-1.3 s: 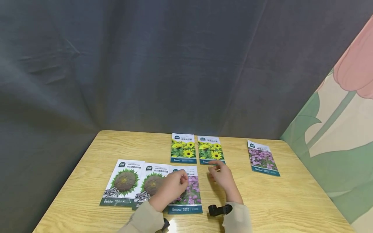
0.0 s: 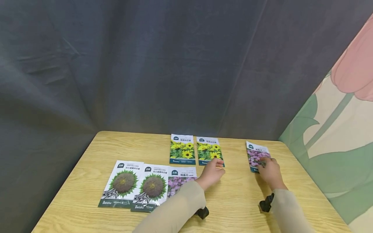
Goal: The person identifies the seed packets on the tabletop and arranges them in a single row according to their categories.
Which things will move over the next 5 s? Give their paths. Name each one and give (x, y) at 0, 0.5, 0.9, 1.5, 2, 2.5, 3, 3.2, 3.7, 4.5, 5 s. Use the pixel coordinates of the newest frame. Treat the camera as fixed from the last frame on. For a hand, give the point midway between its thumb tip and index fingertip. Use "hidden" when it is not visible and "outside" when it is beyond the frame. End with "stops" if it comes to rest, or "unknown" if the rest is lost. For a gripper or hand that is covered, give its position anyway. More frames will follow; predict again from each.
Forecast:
purple flower seed packet: (260, 158) (260, 158) (253, 160) (247, 165) (246, 167) (239, 164) (231, 168) (227, 172) (219, 180) (216, 188) (215, 189)
left hand: (228, 167) (241, 167) (245, 169) (244, 171) (242, 170) (233, 168) (222, 175) (219, 180) (210, 185) (206, 190) (206, 191)
right hand: (265, 163) (273, 162) (268, 163) unknown

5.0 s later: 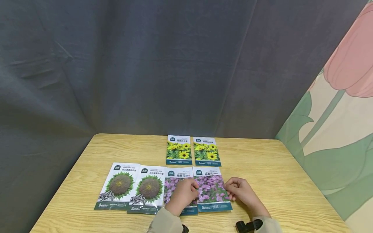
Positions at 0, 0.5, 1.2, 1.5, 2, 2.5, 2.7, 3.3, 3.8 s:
left hand: (202, 191) (203, 192) (203, 192) (204, 192) (203, 188) (195, 176) (188, 170) (168, 154) (166, 152)
right hand: (228, 187) (228, 189) (228, 190) (228, 190) (229, 187) (231, 179) (228, 176) (216, 161) (203, 152)

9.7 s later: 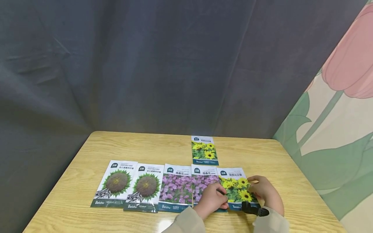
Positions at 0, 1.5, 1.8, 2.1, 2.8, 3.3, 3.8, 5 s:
left hand: (232, 196) (232, 196) (232, 195) (230, 192) (209, 169) (197, 160) (194, 154) (197, 152)
right hand: (253, 184) (253, 188) (254, 186) (253, 182) (245, 170) (233, 163) (228, 155) (222, 154)

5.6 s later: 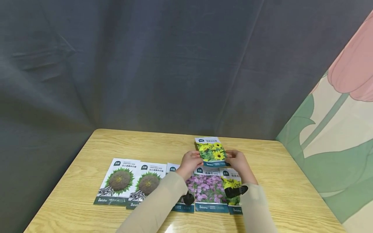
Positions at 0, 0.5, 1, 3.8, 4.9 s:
yellow flower seed packet: (211, 151) (219, 155) (228, 161) (263, 187) (262, 187)
left hand: (206, 155) (213, 161) (221, 167) (263, 196) (261, 199)
right hand: (230, 155) (239, 160) (249, 165) unknown

